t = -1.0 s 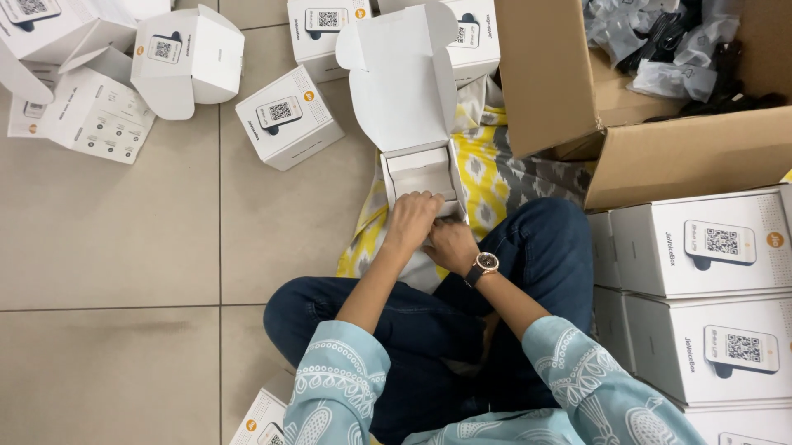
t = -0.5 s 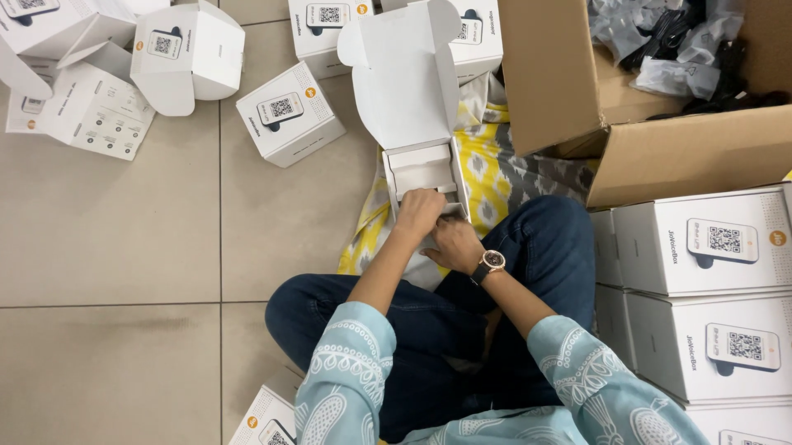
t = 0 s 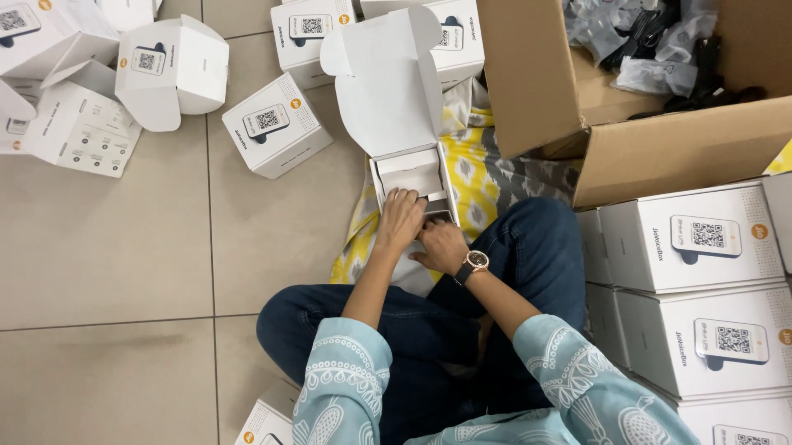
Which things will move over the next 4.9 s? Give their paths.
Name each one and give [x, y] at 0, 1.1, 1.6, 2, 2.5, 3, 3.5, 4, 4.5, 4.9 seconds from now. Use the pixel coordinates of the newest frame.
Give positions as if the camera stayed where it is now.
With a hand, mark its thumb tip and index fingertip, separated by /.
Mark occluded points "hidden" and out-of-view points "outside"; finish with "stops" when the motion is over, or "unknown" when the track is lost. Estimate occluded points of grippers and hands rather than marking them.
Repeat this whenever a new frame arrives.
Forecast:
plastic-wrapped power adapter: [656, 77] [656, 77] [656, 77] [656, 77] [611, 87] [620, 30] [481, 144] [380, 208] [412, 209] [413, 213]
coiled black cable: hidden hidden hidden hidden hidden [646, 35] [516, 146] [411, 224] [421, 206] [421, 206]
large brown cardboard carton: [641, 93] [660, 52] [667, 12] [670, 11] [673, 14] [670, 15] [644, 111] stops
left hand: [420, 211]/[420, 206] [625, 137]/[601, 110] [638, 128]/[600, 121] [634, 127]/[599, 123] [629, 132]/[592, 128] [634, 135]/[598, 131] [474, 199]/[470, 173] [393, 229]/[395, 231] [416, 247]/[409, 238] [409, 246]/[380, 220]
right hand: [411, 259]/[420, 239] [556, 193]/[551, 187] [671, 54]/[707, 46] [661, 73]/[684, 70] [615, 105]/[630, 84] [610, 61]/[643, 47] [476, 160]/[487, 143] [409, 203]/[420, 180] [401, 232]/[401, 226] [400, 230]/[400, 230]

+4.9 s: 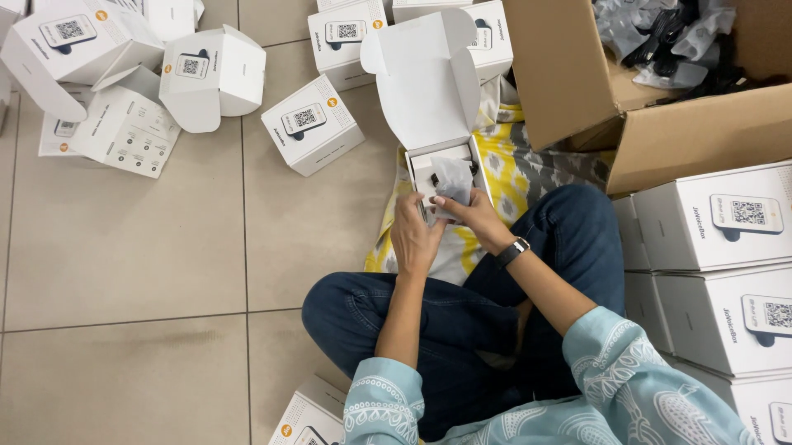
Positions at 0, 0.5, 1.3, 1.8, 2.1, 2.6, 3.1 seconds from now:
plastic-wrapped power adapter: [452, 183] [443, 197] [445, 182] [446, 179] [447, 175] [442, 172] hidden
left hand: [445, 218]/[419, 192] [445, 219]/[430, 187] [440, 195]/[439, 168] [440, 189]/[432, 158] [440, 186]/[433, 163] [440, 193]/[437, 197] [431, 175]/[428, 177]
right hand: [439, 201]/[437, 203] [441, 216]/[450, 195] [446, 200]/[466, 167] [445, 206]/[463, 172] [462, 202]/[462, 167] [456, 203]/[490, 151] [451, 204]/[478, 156]

